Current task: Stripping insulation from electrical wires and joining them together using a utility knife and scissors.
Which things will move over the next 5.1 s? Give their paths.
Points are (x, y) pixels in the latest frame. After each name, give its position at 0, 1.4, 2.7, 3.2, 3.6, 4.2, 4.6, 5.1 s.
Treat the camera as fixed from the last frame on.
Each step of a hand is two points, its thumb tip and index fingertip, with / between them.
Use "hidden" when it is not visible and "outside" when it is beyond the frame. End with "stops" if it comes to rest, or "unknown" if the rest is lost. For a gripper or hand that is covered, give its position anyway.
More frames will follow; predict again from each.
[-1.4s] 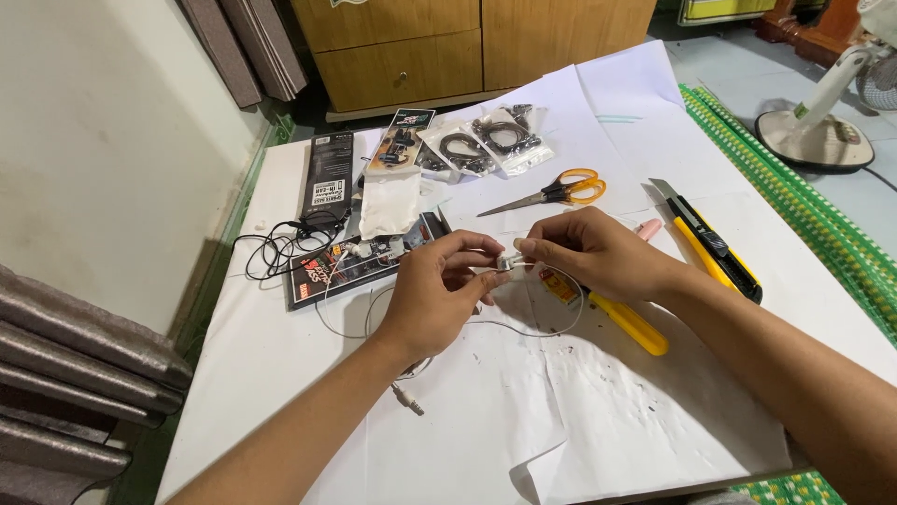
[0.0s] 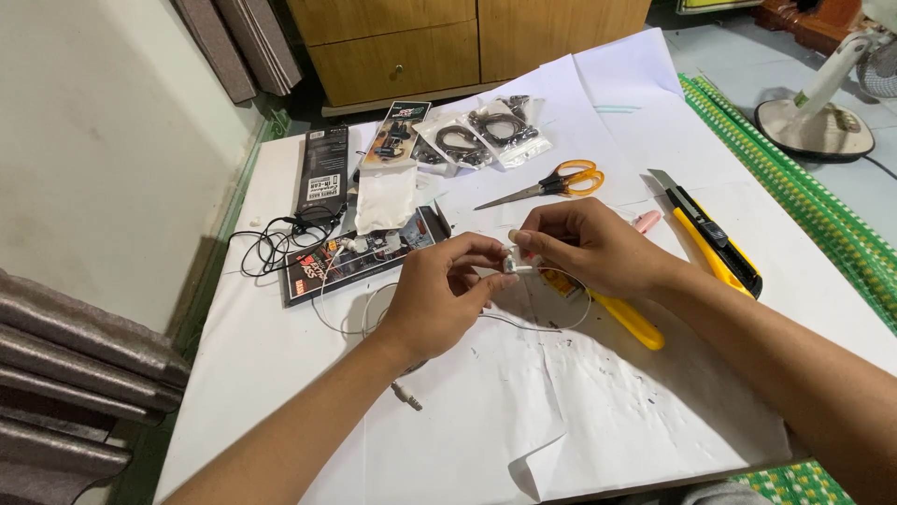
white wired earphones: (516, 262) (503, 256) (500, 258) (498, 259) (498, 261) (497, 264) stops
right hand: (519, 246)/(516, 258) (515, 258)/(518, 260) (514, 261)/(513, 258) (514, 263)/(513, 261) (514, 268)/(512, 262) stops

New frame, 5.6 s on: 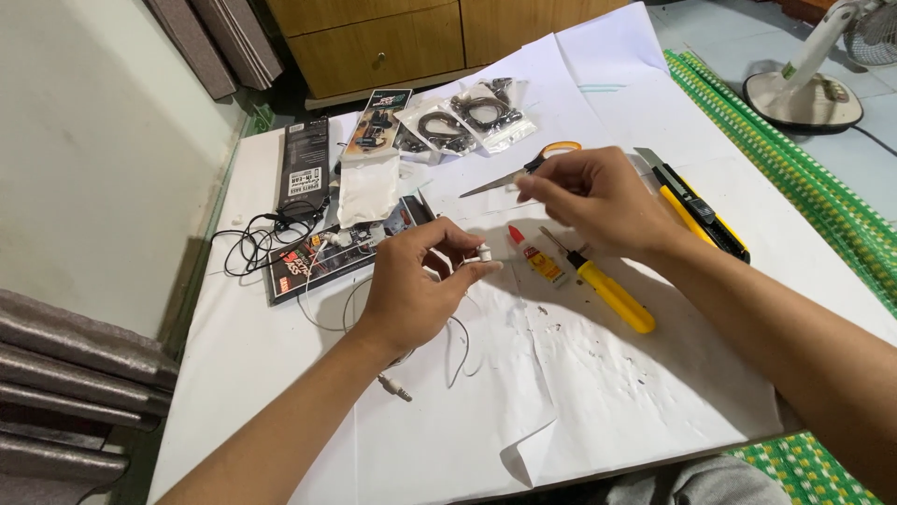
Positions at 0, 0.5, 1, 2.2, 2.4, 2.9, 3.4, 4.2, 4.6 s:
white wired earphones: (482, 252) (481, 245) (479, 244) (481, 251) (480, 250) (406, 309) (449, 224) (470, 233) (473, 237)
thin pink tool with metal tip: (634, 205) (634, 205) (634, 205) (634, 205) (634, 205) (634, 205) (626, 224) (557, 215) (524, 246)
small glue tube with red cap: (538, 260) (538, 260) (538, 260) (552, 183) (523, 227) (505, 232) stops
yellow and black utility knife: (695, 209) (695, 209) (695, 209) (695, 209) (695, 209) (695, 209) (695, 209) (702, 231) (702, 216)
pale green cotton swab: (533, 188) (549, 197) hidden hidden hidden (557, 222) (557, 222) (557, 222) hidden
left hand: (491, 265)/(481, 246) (489, 259)/(483, 233) (488, 260)/(481, 234) (491, 260)/(484, 241) (490, 254)/(486, 233) (415, 191)/(417, 191) (463, 229)/(458, 210) (472, 243)/(473, 229) (478, 246)/(476, 236)
right hand: (525, 192)/(521, 203) (538, 202)/(535, 195) (533, 216)/(529, 207) (540, 192)/(543, 201) (528, 188)/(534, 224) (585, 139)/(602, 161) (639, 192)/(678, 175) (570, 226)/(564, 211) (537, 264)/(519, 246)

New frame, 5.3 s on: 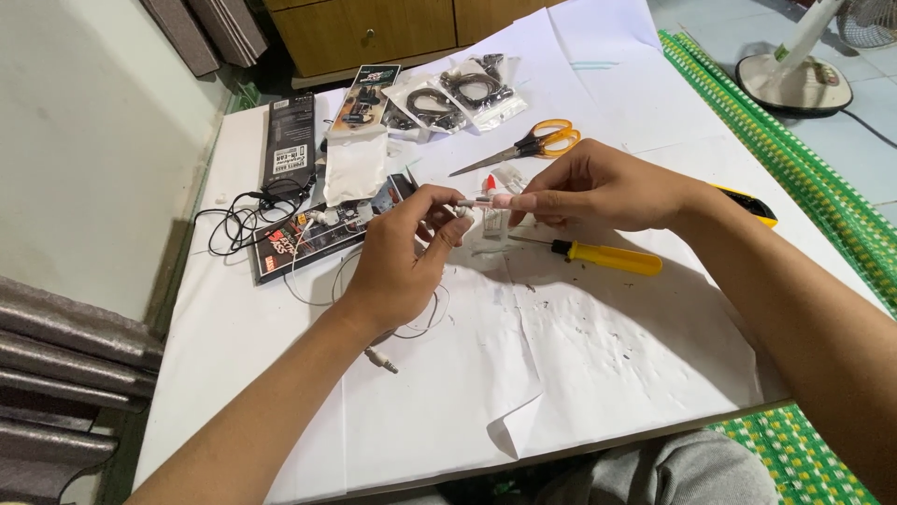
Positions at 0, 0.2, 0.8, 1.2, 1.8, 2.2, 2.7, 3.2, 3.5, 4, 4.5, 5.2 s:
thin pink tool with metal tip: (499, 202) (510, 208) (510, 213) (498, 210) (484, 209) (481, 216) (477, 210) (481, 190) (477, 201) (471, 215) (480, 193) (481, 206)
left hand: (466, 218)/(465, 205) (466, 220)/(466, 206) (470, 231)/(475, 211) (467, 236)/(472, 214) (462, 229)/(468, 217) (456, 234)/(463, 220) (454, 226)/(460, 211) stops
right hand: (519, 210)/(509, 224) (518, 204)/(510, 228) (510, 227)/(508, 228) (503, 218)/(500, 226) (500, 201)/(496, 223) (501, 204)/(498, 213) (494, 201)/(497, 229) (495, 184)/(499, 213) (492, 194)/(497, 219) (488, 207)/(492, 230) (494, 184)/(501, 211) (493, 194)/(504, 214)

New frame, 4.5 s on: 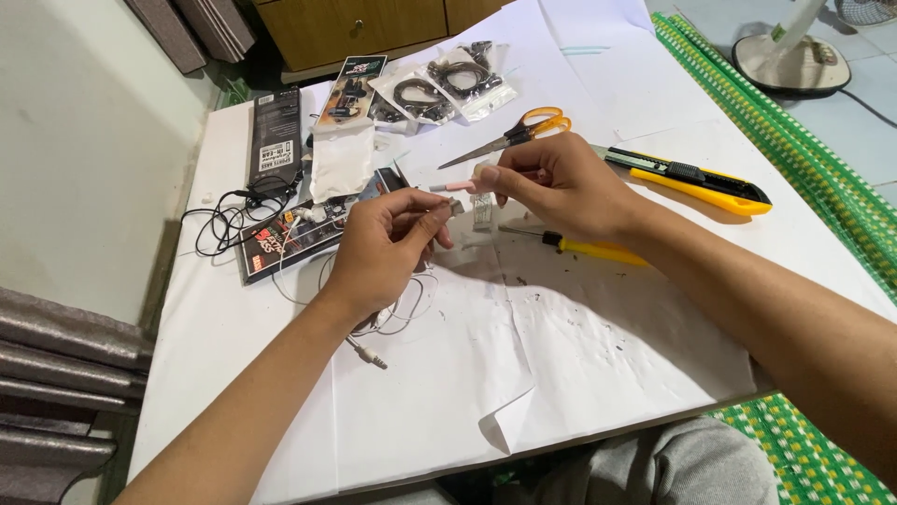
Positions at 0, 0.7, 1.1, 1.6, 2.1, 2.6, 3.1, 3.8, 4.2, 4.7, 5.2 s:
white wired earphones: (453, 205) (454, 208) (462, 223) stops
thin pink tool with metal tip: (468, 185) (469, 198) (468, 207) (470, 201) (467, 209) (484, 204) (484, 201) (468, 221) stops
left hand: (448, 212)/(457, 210) (450, 219)/(463, 199) (471, 238)/(462, 212) (458, 224)/(451, 208) (463, 232)/(459, 215) (463, 231)/(459, 213) (460, 231)/(456, 212) (464, 230)/(460, 214) (458, 231)/(456, 214) (456, 235)/(457, 216) (463, 232)/(459, 216)
right hand: (482, 175)/(490, 203) (481, 185)/(494, 206) (480, 197)/(489, 213) (484, 192)/(494, 212) (484, 201)/(494, 220) (493, 196)/(505, 207) (501, 191)/(511, 201) (484, 213)/(493, 224) (488, 210)/(492, 215) (487, 216)/(491, 219) (482, 215)/(485, 214)

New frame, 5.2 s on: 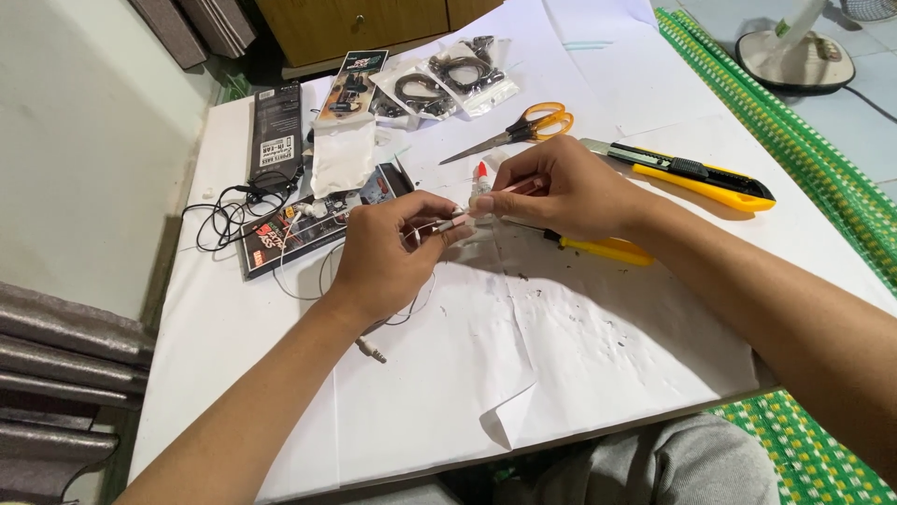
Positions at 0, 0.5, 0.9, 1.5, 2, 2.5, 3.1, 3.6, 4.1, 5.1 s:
white wired earphones: (458, 215) (458, 213) (457, 218) (456, 210) (452, 198) (456, 205) (443, 197) (449, 204) (446, 197) (454, 206)
thin pink tool with metal tip: (464, 217) (466, 211) (457, 221) (461, 208) (465, 201) stops
left hand: (464, 228)/(460, 212) (464, 224)/(457, 211) (468, 230)/(456, 217) (460, 222)/(452, 209) (464, 212)/(461, 201) (466, 219)/(467, 198) (458, 211)/(459, 197) (462, 209)/(468, 189) (459, 211)/(464, 185) (458, 215)/(463, 195)
right hand: (483, 211)/(486, 211) (482, 207)/(488, 214) (479, 208)/(486, 216) (480, 199)/(488, 214) (479, 193)/(493, 229) (477, 197)/(492, 227) (474, 197)/(494, 234) (476, 192)/(495, 223) stops

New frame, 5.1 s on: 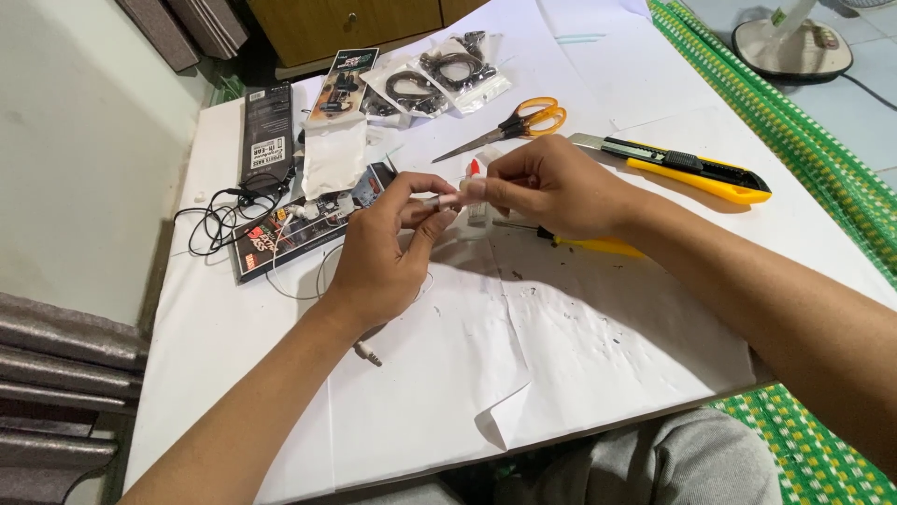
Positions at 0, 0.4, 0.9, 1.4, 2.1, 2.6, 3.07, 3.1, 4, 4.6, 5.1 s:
white wired earphones: (446, 205) (440, 201) (446, 199) (445, 199) (446, 200) (447, 202) (446, 204) (445, 203) (420, 191) (439, 200) (445, 205)
thin pink tool with metal tip: (454, 198) (457, 193) (472, 179) (469, 199) (497, 179) (496, 180) (499, 177) (498, 176) (504, 182) (559, 105) (582, 97)
left hand: (449, 214)/(454, 193) (445, 211)/(450, 191) (451, 211)/(453, 186) (435, 206)/(450, 179) (444, 210)/(430, 144) (446, 214)/(436, 151) (449, 219)/(447, 167) (450, 219)/(447, 169) (425, 199)/(428, 172) (440, 210)/(446, 177) (444, 217)/(452, 194)
right hand: (471, 190)/(493, 221) (471, 185)/(494, 220) (483, 166)/(510, 205) (480, 193)/(501, 216) (478, 188)/(495, 198) (480, 186)/(498, 198) (483, 185)/(504, 197) (483, 185)/(504, 196) (480, 192)/(501, 210) (528, 99)/(583, 134) (567, 78)/(604, 123)

